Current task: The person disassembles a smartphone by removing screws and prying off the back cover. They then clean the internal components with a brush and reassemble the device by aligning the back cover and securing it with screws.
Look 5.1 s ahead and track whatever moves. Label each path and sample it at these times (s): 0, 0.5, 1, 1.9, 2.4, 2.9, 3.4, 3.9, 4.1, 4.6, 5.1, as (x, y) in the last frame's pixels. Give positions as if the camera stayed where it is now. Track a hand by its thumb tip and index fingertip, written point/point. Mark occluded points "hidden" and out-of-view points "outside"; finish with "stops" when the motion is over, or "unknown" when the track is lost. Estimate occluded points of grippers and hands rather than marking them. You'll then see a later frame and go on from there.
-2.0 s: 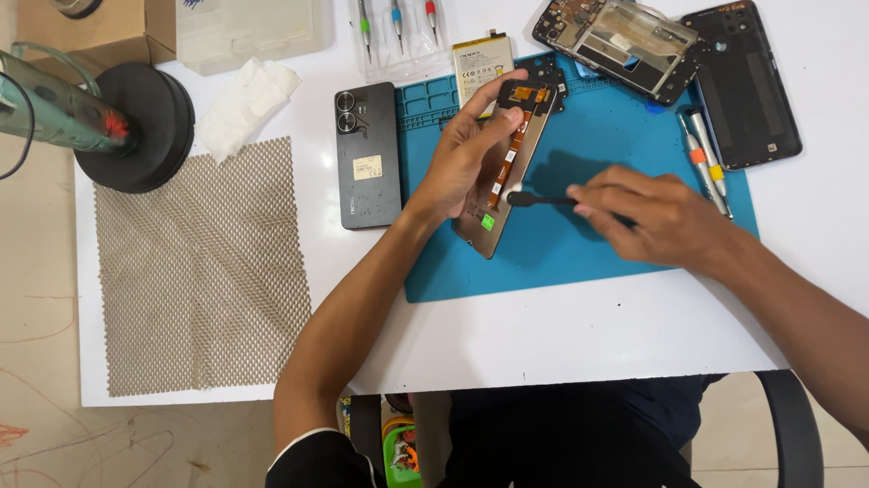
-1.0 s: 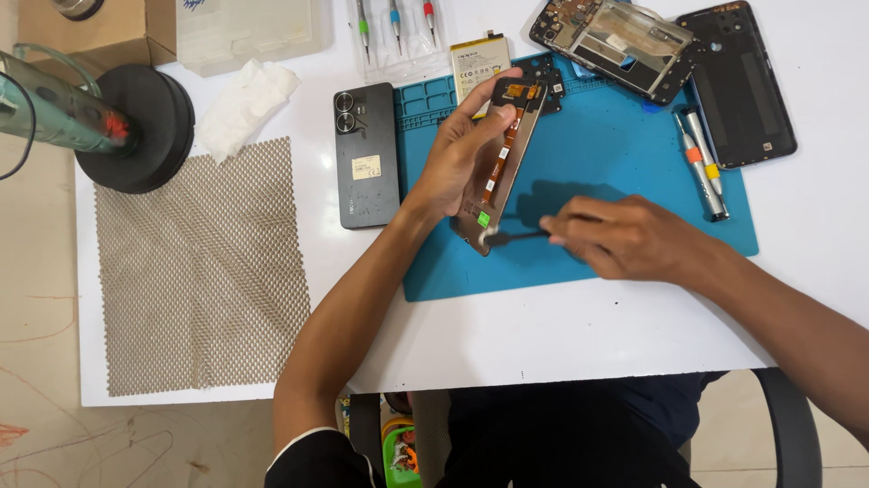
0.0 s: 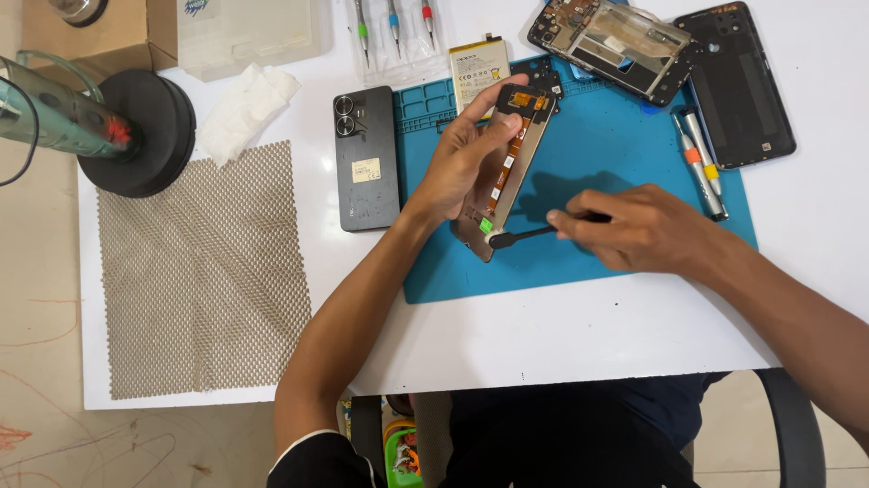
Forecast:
phone display panel with orange flex cable: (504, 172) (509, 177) (513, 154) (560, 116) (535, 119) (547, 146) (554, 155) (512, 141) (505, 144) (542, 168) (528, 158)
black toothbrush: (557, 228) (634, 102) (638, 103) (632, 136) (652, 120) (640, 129) (636, 134) (643, 134) (653, 128) (673, 154) (626, 115)
left hand: (516, 120)/(525, 77) (521, 132)/(530, 82) (529, 126)/(518, 64) (557, 145)/(549, 91) (543, 138)/(524, 94) (560, 160)/(540, 107) (560, 172)/(546, 122) (533, 149)/(515, 95) (524, 149)/(509, 100) (548, 186)/(552, 125) (532, 179)/(547, 102)
right hand: (570, 233)/(554, 220) (640, 119)/(641, 118) (643, 118)/(647, 110) (626, 142)/(633, 136) (645, 127)/(651, 118) (631, 137)/(642, 128) (631, 139)/(639, 130) (640, 139)/(647, 133) (653, 131)/(658, 125) (630, 168)/(624, 148) (588, 139)/(581, 148)

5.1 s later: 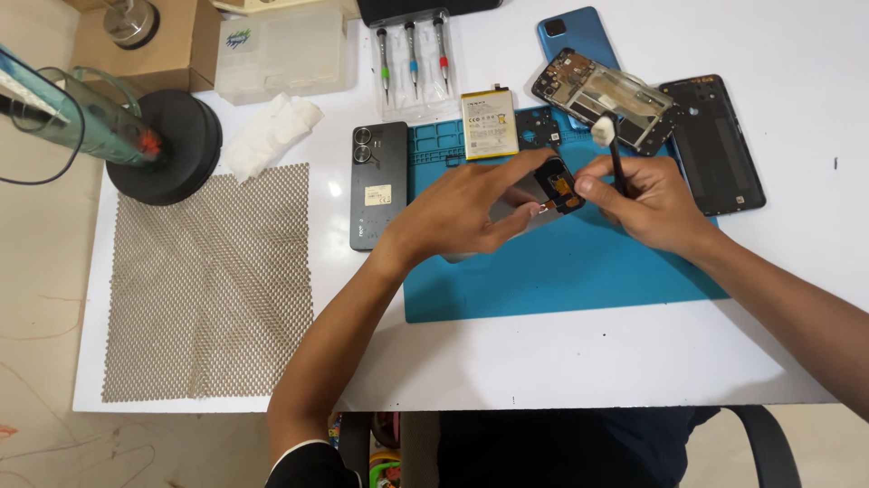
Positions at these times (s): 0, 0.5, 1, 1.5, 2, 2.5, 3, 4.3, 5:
phone display panel with orange flex cable: (530, 198) (507, 206) (529, 88) (516, 121) (537, 126) (534, 132) (522, 128) (522, 141) (526, 141)
black toothbrush: (618, 168) (598, 167) (652, 121) (601, 143) (590, 164) (595, 162) (600, 149) (560, 220) (558, 237)
left hand: (532, 215)/(550, 150) (540, 205)/(549, 136) (502, 147)/(493, 86) (522, 156)/(507, 108) (536, 162)/(530, 125) (542, 166)/(522, 119) (512, 152)/(512, 112) (511, 158)/(515, 127) (515, 163)/(519, 121)
right hand: (584, 186)/(578, 193) (565, 186)/(562, 187) (602, 128)/(606, 118) (553, 181)/(562, 154) (557, 192)/(568, 193) (561, 181)/(569, 189) (588, 154)/(599, 164) (548, 228)/(572, 226) (552, 237)/(573, 236)

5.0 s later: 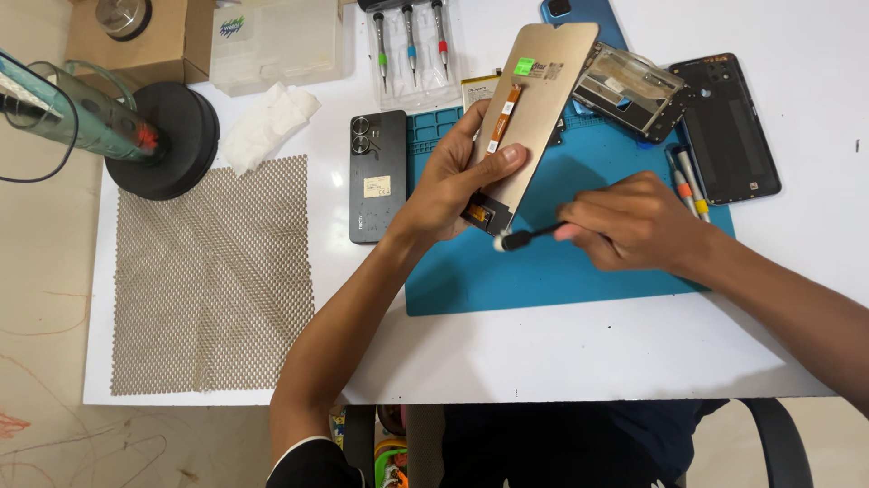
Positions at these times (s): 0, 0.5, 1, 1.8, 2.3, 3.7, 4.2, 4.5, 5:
phone display panel with orange flex cable: (528, 127) (555, 126) (552, 119) (551, 116) (556, 118) (517, 115) (542, 142) (544, 145) (541, 149)
black toothbrush: (562, 226) (629, 157) (627, 146) (634, 140) (613, 173) (618, 131) stops
silver screwdriver with yellow band: (697, 192) (697, 192) (697, 192) (697, 192) (697, 192) (697, 192) (695, 197) (694, 200) (729, 118)
silver screwdriver with orange band: (684, 191) (684, 191) (684, 191) (684, 191) (684, 191) (684, 191) (699, 210) stops
left hand: (516, 150)/(521, 106) (547, 168)/(532, 101) (548, 169)/(525, 98) (549, 170)/(522, 100) (553, 175)/(528, 105) (536, 147)/(509, 109) (553, 172)/(531, 127) stops
right hand: (555, 228)/(578, 226) (570, 198)/(570, 190) (588, 181)/(576, 190) (591, 183)/(577, 182) (584, 182)/(587, 179) (710, 176)/(724, 173) (670, 210)/(683, 192) (676, 208)/(716, 207) (713, 122)/(710, 126)

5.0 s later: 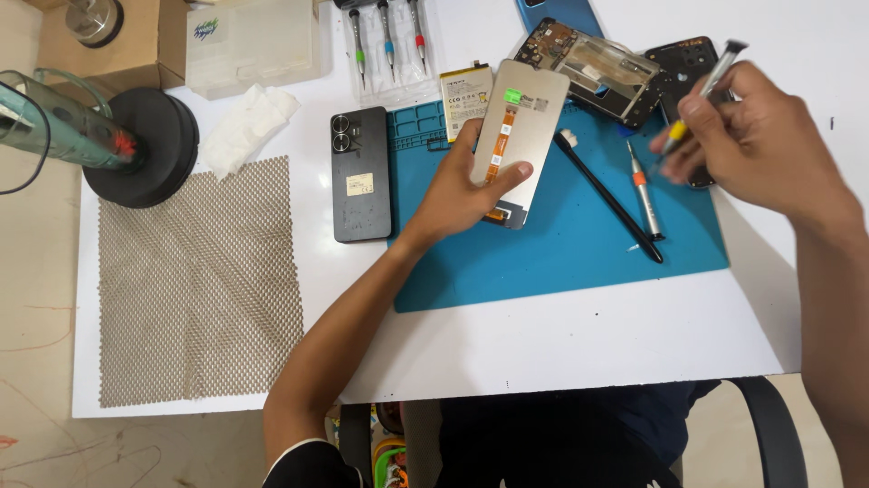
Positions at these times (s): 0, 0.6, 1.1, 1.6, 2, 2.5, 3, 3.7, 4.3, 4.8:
phone display panel with orange flex cable: (517, 144) (510, 157) (505, 158) (510, 161) (508, 163) (510, 163) (504, 175) stops
silver screwdriver with yellow band: (695, 106) (613, 145) (617, 141) (613, 163) (608, 167) (612, 166) (601, 180) (594, 192) (584, 208) (584, 209)
left hand: (527, 167)/(506, 128) (516, 180)/(493, 147) (516, 177)/(497, 132) (518, 182)/(503, 134) (520, 183)/(501, 133) (520, 184)/(503, 137) (520, 186)/(507, 148) (517, 177)/(501, 145) (515, 184)/(497, 149) (517, 185)/(500, 145)
right hand: (684, 109)/(682, 113) (594, 146)/(600, 137) (599, 138)/(609, 135) (582, 148)/(605, 148) (578, 150)/(601, 152) (581, 147)/(607, 150) (568, 166)/(591, 161) (561, 175)/(585, 178) (550, 193)/(580, 197) (551, 189)/(577, 195)

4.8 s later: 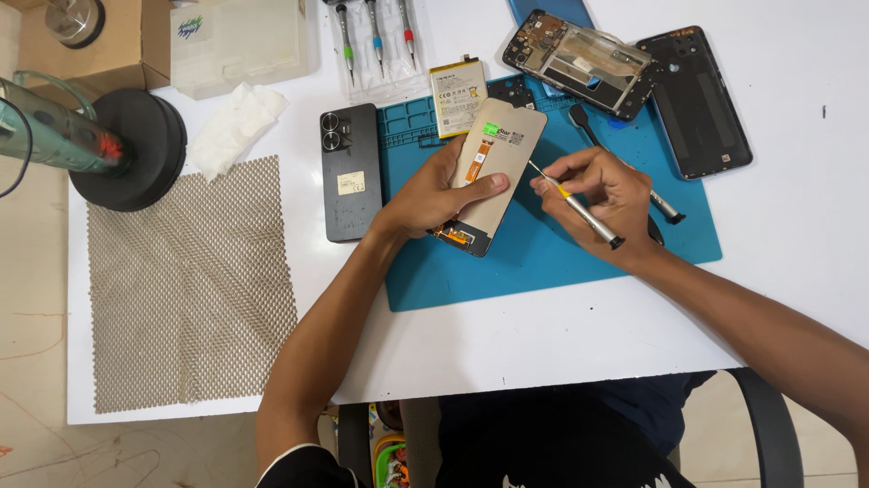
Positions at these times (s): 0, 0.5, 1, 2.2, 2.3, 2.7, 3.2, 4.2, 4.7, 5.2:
phone display panel with orange flex cable: (490, 176) (488, 166) (482, 161) (483, 162) (483, 161) (485, 162) (480, 157) (484, 153) (485, 148) (482, 146)
silver screwdriver with yellow band: (574, 205) (559, 228) (556, 248) (555, 257) (556, 257) (556, 257) (566, 251) (587, 269) (580, 252) (577, 253)
left hand: (506, 182)/(489, 141) (502, 169)/(487, 137) (496, 161)/(482, 128) (493, 161)/(485, 134) (494, 162)/(484, 134) (495, 166)/(481, 134) (489, 154)/(484, 133) (495, 152)/(489, 128) (498, 149)/(489, 123) (496, 149)/(485, 121)
right hand: (541, 185)/(567, 190) (524, 215)/(554, 218) (518, 242)/(545, 244) (517, 253)/(539, 252) (518, 255)/(538, 254) (518, 258)/(540, 257) (526, 246)/(550, 241) (541, 250)/(560, 250) (533, 246)/(551, 238) (531, 247)/(547, 247)

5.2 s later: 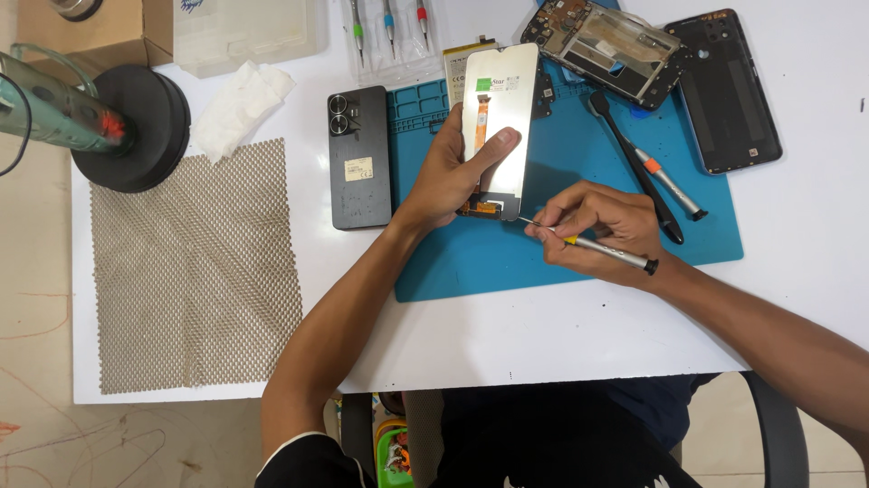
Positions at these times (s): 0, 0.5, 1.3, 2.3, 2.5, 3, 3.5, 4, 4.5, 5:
silver screwdriver with yellow band: (589, 245) (586, 239) (580, 233) (624, 205) (586, 221) (572, 220) (579, 221) (570, 222) stops
left hand: (509, 135)/(498, 106) (507, 129)/(496, 101) (496, 123)/(483, 98) (502, 129)/(489, 92) (505, 132)/(490, 90) (514, 138)/(494, 95) (514, 140)/(494, 95) (518, 141)/(498, 99) (519, 143)/(496, 106) (516, 137)/(495, 108)
right hand: (542, 238)/(559, 238) (539, 230)/(555, 234) (540, 231)/(553, 230) (577, 183)/(590, 178) (533, 222)/(535, 213) (539, 213)/(540, 216) (535, 219)/(533, 217) (545, 212)/(543, 211) (545, 221)/(547, 211) (560, 215)/(551, 207)

